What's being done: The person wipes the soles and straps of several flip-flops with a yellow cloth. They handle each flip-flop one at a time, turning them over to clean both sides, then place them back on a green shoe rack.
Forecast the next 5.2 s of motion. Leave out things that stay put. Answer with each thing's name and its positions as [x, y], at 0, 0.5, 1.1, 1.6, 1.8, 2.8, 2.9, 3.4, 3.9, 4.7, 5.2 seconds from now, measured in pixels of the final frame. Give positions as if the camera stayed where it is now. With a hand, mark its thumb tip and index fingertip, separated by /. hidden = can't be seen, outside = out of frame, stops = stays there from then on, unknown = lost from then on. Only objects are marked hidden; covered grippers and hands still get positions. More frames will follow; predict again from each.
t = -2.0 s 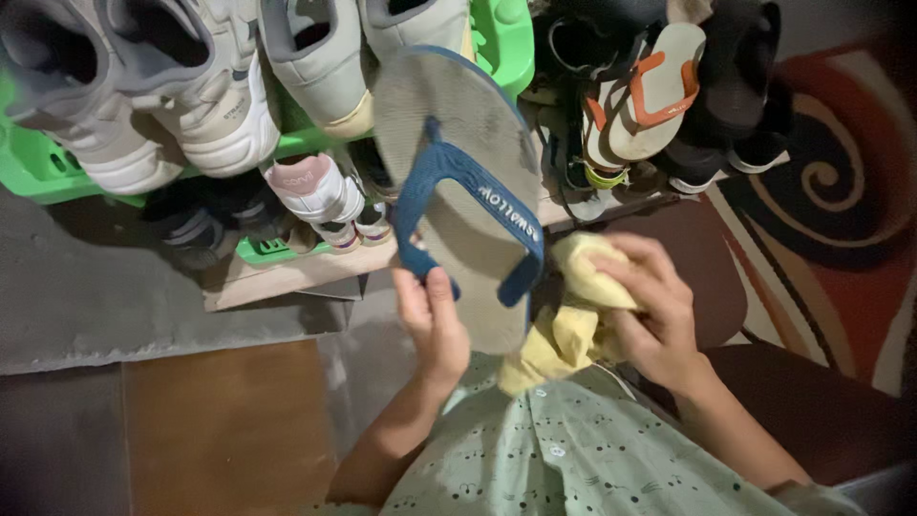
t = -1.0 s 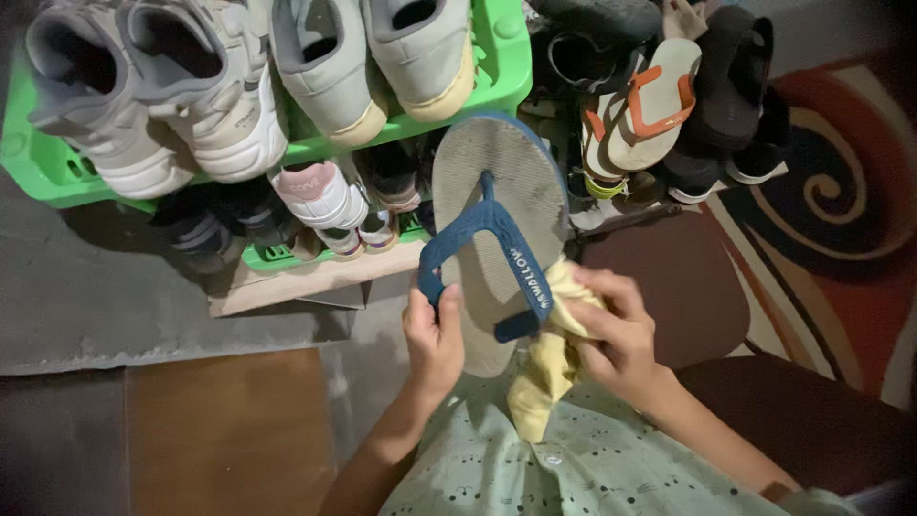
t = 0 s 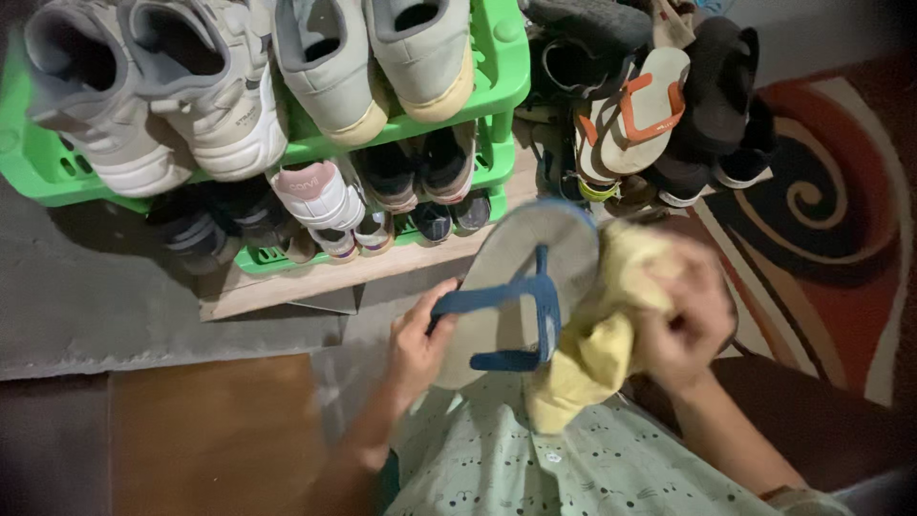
grey flip-flop with blue straps: [513, 294] [520, 271] [450, 283] [511, 346] [514, 343] [488, 295] [491, 298] [484, 301] [478, 294] [493, 305] [487, 317]
yellow cloth: [599, 327] [583, 309] [568, 351] [563, 313] [564, 314] [559, 291] [558, 293] [575, 294] [585, 292] [572, 294] [576, 289]
left hand: [454, 309]/[448, 278] [513, 331]/[484, 267] [507, 307]/[499, 283] [511, 347]/[516, 326] [525, 336]/[521, 307] [474, 328]/[478, 316] [472, 330]/[478, 318] [456, 338]/[458, 319] [428, 329]/[399, 270] [491, 325]/[490, 305] [478, 334]/[477, 316]
right hand: [632, 298]/[637, 270] [591, 284]/[613, 239] [581, 335]/[553, 301] [561, 341]/[565, 288] [550, 331]/[548, 299] [540, 309]/[544, 274] [549, 306]/[541, 268] [578, 289]/[569, 261] [603, 296]/[579, 258] [554, 315]/[548, 296] [560, 309]/[565, 270]

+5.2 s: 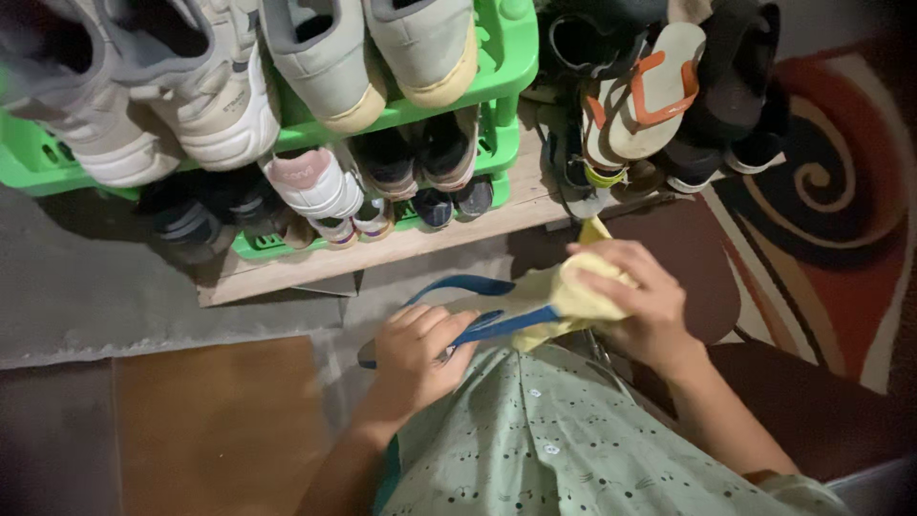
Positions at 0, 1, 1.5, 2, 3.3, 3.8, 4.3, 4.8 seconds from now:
grey flip-flop with blue straps: [484, 318] [490, 298] [499, 306] [526, 289] [480, 218] [472, 229] [462, 237] [470, 240]
yellow cloth: [577, 291] [570, 298] [578, 289] [606, 279] [555, 280] [513, 276] [493, 275] [495, 276]
left hand: [475, 336]/[474, 317] [468, 331]/[485, 304] [483, 345]/[497, 318] [500, 351]/[530, 324] [483, 272]/[466, 238] [476, 263]/[456, 233] [463, 259]/[445, 233] [467, 263]/[453, 239]
right hand: [561, 311]/[567, 273] [569, 310]/[570, 268] [581, 294]/[571, 263] [619, 261]/[611, 219] [540, 252]/[529, 231] [501, 245]/[499, 219] [489, 243]/[492, 218] [491, 236]/[499, 214]

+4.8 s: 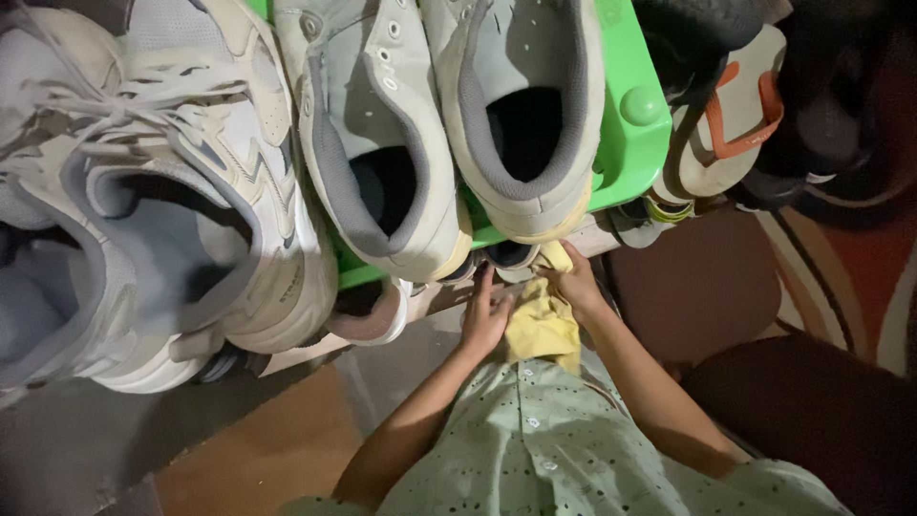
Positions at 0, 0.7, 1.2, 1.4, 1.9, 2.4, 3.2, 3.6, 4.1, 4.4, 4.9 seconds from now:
grey flip-flop with blue straps: [513, 274] [524, 258] [532, 245] stops
grey flip-flop with blue straps: [633, 232] [633, 232] [633, 232] [633, 232] [633, 232] [624, 170] [699, 197] [831, 223] outside outside outside
yellow cloth: [543, 315] [586, 306] [728, 262] [765, 235] [768, 238] [720, 250] [716, 232] [722, 246] [756, 260] [795, 301] [756, 387]
left hand: [510, 299]/[489, 267] [534, 297]/[520, 259] [643, 260]/[627, 214] [637, 233]/[617, 200] [605, 242]/[589, 231] [609, 229]/[604, 236] [616, 261]/[598, 256] [655, 260]/[642, 263] [706, 274]/[694, 269] [760, 296]/[738, 285] [706, 403]/[645, 324]
right hand: [538, 270]/[543, 240] [603, 274]/[622, 243] [737, 253]/[758, 198] [768, 230]/[780, 172] [751, 245]/[740, 204] [706, 251]/[703, 202] [706, 236]/[689, 190] [708, 248]/[690, 204] [749, 258]/[738, 202] [768, 316]/[787, 247] [776, 355]/[818, 304]

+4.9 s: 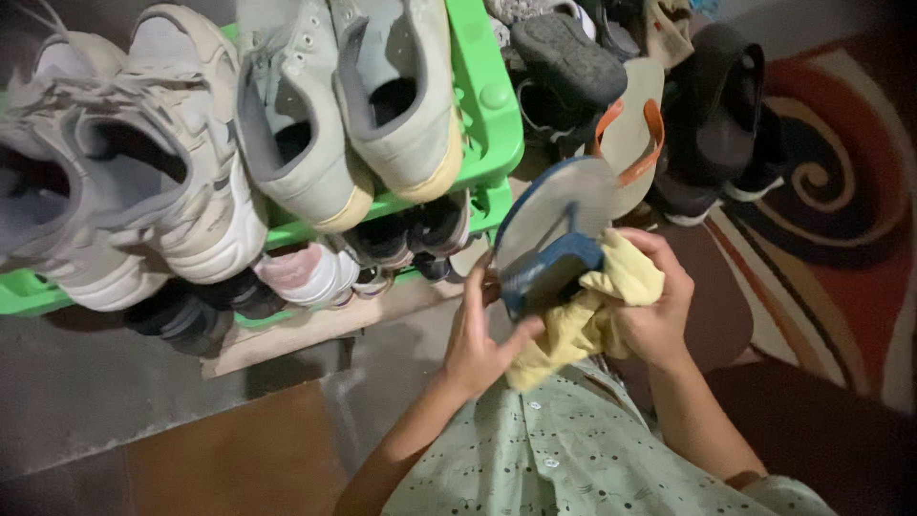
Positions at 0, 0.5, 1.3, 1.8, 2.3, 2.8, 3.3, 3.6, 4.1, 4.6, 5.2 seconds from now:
grey flip-flop with blue straps: [552, 247] [493, 303] [538, 293] [511, 283] [494, 269] [511, 285] [523, 301] [527, 304] [556, 323] [544, 316] [538, 321]
yellow cloth: [585, 312] [513, 401] [561, 411] [589, 427] [582, 433] [568, 436] [577, 432] [602, 410] [579, 430] [618, 362] [603, 364]
left hand: [537, 322]/[484, 259] [479, 340]/[453, 301] [512, 337]/[489, 300] [477, 311]/[448, 281] [467, 307]/[435, 280] [479, 316]/[460, 289] [485, 330]/[461, 302] [486, 321]/[476, 296] [572, 380]/[497, 307] [536, 337]/[498, 302] [526, 343]/[486, 305]
right hand: [599, 287]/[612, 235] [535, 359]/[542, 320] [562, 380]/[539, 340] [598, 421]/[577, 399] [605, 419]/[568, 410] [593, 424]/[546, 420] [612, 420]/[562, 404] [620, 366]/[602, 335] [587, 394]/[562, 370] [648, 318]/[634, 271] [609, 341]/[594, 303]

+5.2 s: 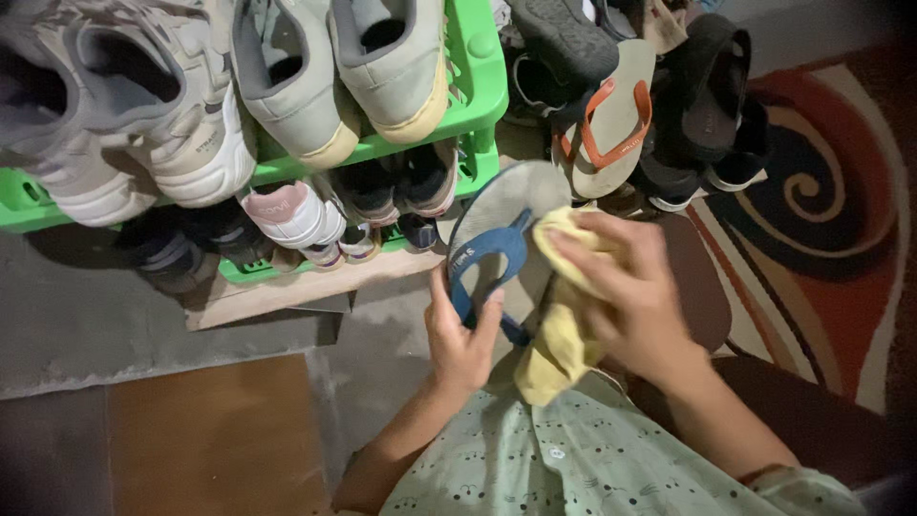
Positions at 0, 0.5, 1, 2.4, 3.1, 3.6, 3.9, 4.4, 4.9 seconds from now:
grey flip-flop with blue straps: [507, 265] [514, 276] [502, 264] [498, 293] [493, 310] [475, 302] [448, 289] [458, 294] [458, 281]
yellow cloth: [566, 308] [568, 313] [566, 344] [577, 332] [587, 330] [586, 333] [632, 309] [627, 309] [609, 301]
left hand: [497, 290]/[461, 252] [506, 311]/[475, 273] [517, 305]/[446, 250] [497, 309]/[501, 263] [513, 358]/[519, 348] [480, 356]/[490, 343] [454, 336]/[463, 323] [460, 342]/[473, 320] [466, 328]/[458, 301]
right hand: [575, 291]/[559, 245] [599, 284]/[584, 236] [594, 324]/[577, 280] [592, 319]/[584, 280] [577, 321]/[522, 290] [604, 339]/[552, 305] [634, 322]/[590, 291] [635, 308]/[601, 287] [629, 300]/[610, 262]

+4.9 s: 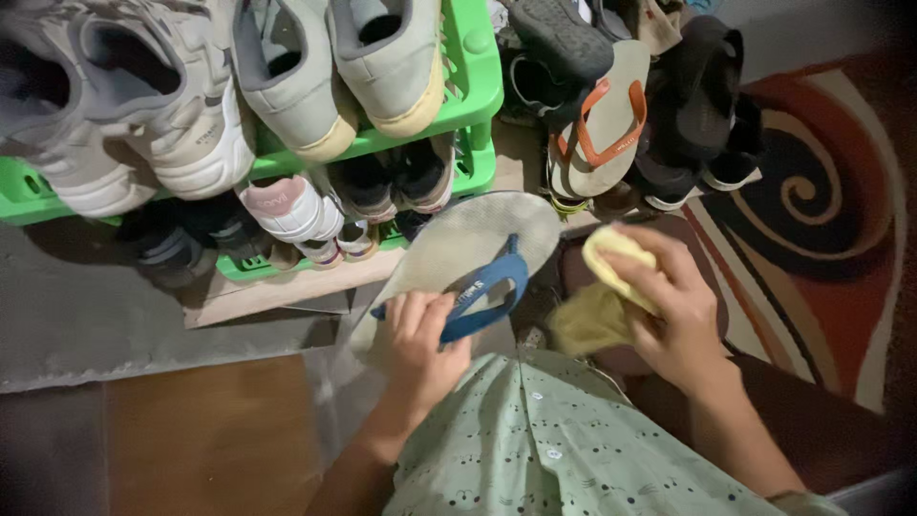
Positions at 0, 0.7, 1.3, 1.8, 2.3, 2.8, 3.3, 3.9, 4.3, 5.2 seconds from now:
grey flip-flop with blue straps: [456, 275] [481, 285] [495, 269] [486, 264] [509, 295] [521, 315] [508, 309] [504, 306] [500, 327] [492, 332]
yellow cloth: [605, 294] [556, 316] [552, 307] [520, 331] [607, 258] [592, 285] [568, 291] [564, 308] [573, 296] [562, 303]
left hand: [463, 323]/[455, 296] [474, 306]/[460, 276] [484, 277]/[468, 269] [465, 269]/[464, 254] [483, 315]/[475, 309] [529, 364]/[481, 278] [488, 331]/[497, 302] [479, 330]/[490, 306] [502, 344]/[493, 323] [492, 372]/[485, 358]
right hand: [624, 293]/[606, 254] [544, 353]/[515, 341] [581, 329]/[551, 293] [538, 364]/[502, 367] [606, 259]/[597, 247] [593, 296]/[577, 277] [565, 325]/[545, 316] [557, 332]/[542, 313] [564, 315]/[548, 291] [564, 308]/[559, 279]

